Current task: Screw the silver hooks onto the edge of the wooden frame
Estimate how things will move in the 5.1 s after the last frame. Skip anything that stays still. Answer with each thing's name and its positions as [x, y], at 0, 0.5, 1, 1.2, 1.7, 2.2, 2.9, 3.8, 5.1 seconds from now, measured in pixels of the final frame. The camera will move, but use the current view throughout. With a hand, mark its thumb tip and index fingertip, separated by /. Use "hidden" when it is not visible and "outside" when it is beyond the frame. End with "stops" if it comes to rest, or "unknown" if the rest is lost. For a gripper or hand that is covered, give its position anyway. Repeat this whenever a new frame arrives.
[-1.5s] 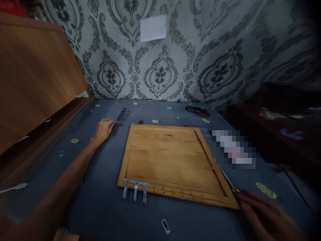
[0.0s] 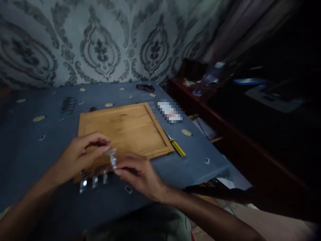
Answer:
silver hook: [113, 159] [119, 171] [116, 170] stops
left hand: [107, 144]/[109, 145] [95, 156]/[100, 155] [111, 197]/[112, 162] [107, 199]/[108, 160] [103, 191]/[105, 159] [109, 187]/[111, 160] [113, 184]/[113, 164] [114, 177]/[115, 166] [113, 176]/[116, 165]
right hand: [113, 171]/[113, 173] [118, 183]/[118, 189] [115, 180]/[114, 185] [114, 179]/[112, 185] [111, 181]/[114, 178] [109, 180]/[113, 174] [115, 180]/[113, 182] [115, 179]/[112, 185] [122, 180]/[116, 179]

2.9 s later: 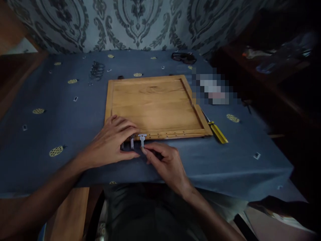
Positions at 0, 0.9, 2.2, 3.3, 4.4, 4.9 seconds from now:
left hand: [138, 152]/[140, 135] [139, 146]/[142, 136] [139, 145]/[142, 136] [138, 145]/[142, 137] [139, 149]/[141, 134] [140, 149]/[141, 136]
right hand: [142, 148]/[138, 150] [143, 147]/[139, 152] [150, 150]/[143, 148] [147, 150]/[144, 148] stops

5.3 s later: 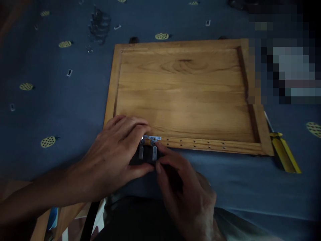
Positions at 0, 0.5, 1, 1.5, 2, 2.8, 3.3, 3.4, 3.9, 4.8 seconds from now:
left hand: [147, 154]/[153, 133] [149, 154]/[151, 137] [150, 153]/[152, 138] [151, 152]/[151, 139] [150, 153]/[150, 142] [152, 155]/[150, 142] [148, 153]/[148, 139] [148, 154]/[148, 140] [151, 154]/[152, 142] [150, 152]/[155, 141]
right hand: [160, 162]/[156, 163] [160, 163]/[156, 162] [160, 161]/[156, 161] [161, 161]/[156, 162] [160, 161]/[155, 160] [163, 156]/[151, 150] [164, 154]/[153, 149] [164, 154]/[153, 149] [164, 154]/[151, 150] [168, 158]/[161, 159]

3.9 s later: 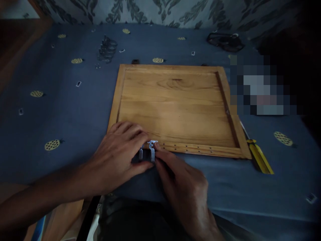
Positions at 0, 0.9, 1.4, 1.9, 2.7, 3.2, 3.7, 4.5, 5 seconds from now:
small silver screw: hidden hidden hidden hidden hidden hidden hidden [100, 65] [156, 112]
left hand: [149, 158]/[150, 146] [149, 155]/[153, 145] [147, 154]/[152, 143] [148, 154]/[152, 144] [147, 154]/[151, 145] [147, 155]/[151, 144] [153, 166]/[149, 147] [158, 167]/[151, 148] [151, 159]/[149, 148]
right hand: [161, 156]/[150, 153] [164, 160]/[159, 161] [161, 159]/[153, 154] [161, 158]/[154, 155] [161, 157]/[153, 155] [198, 161]/[192, 155] unknown

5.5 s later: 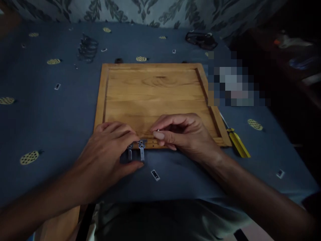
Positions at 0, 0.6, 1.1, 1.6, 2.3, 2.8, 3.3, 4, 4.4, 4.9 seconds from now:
small silver screw: [158, 131] [146, 145] [143, 146] stops
right hand: [149, 137]/[151, 132] [146, 146]/[145, 144] [144, 145]/[144, 149] [145, 147]/[142, 147] [144, 146]/[148, 152] [145, 147]/[144, 151] [145, 151]/[143, 154] [143, 149]/[137, 147] [142, 150]/[140, 149] [144, 149]/[139, 149]

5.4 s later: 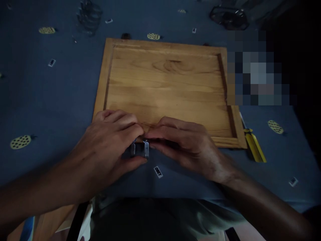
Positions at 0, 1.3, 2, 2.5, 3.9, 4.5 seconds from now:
yellow-handled screwdriver: [251, 138] [251, 138] [251, 138] hidden hidden [233, 109]
right hand: [150, 142]/[142, 140] [150, 144]/[144, 142] [150, 145]/[144, 139] [180, 110]/[176, 110] unknown

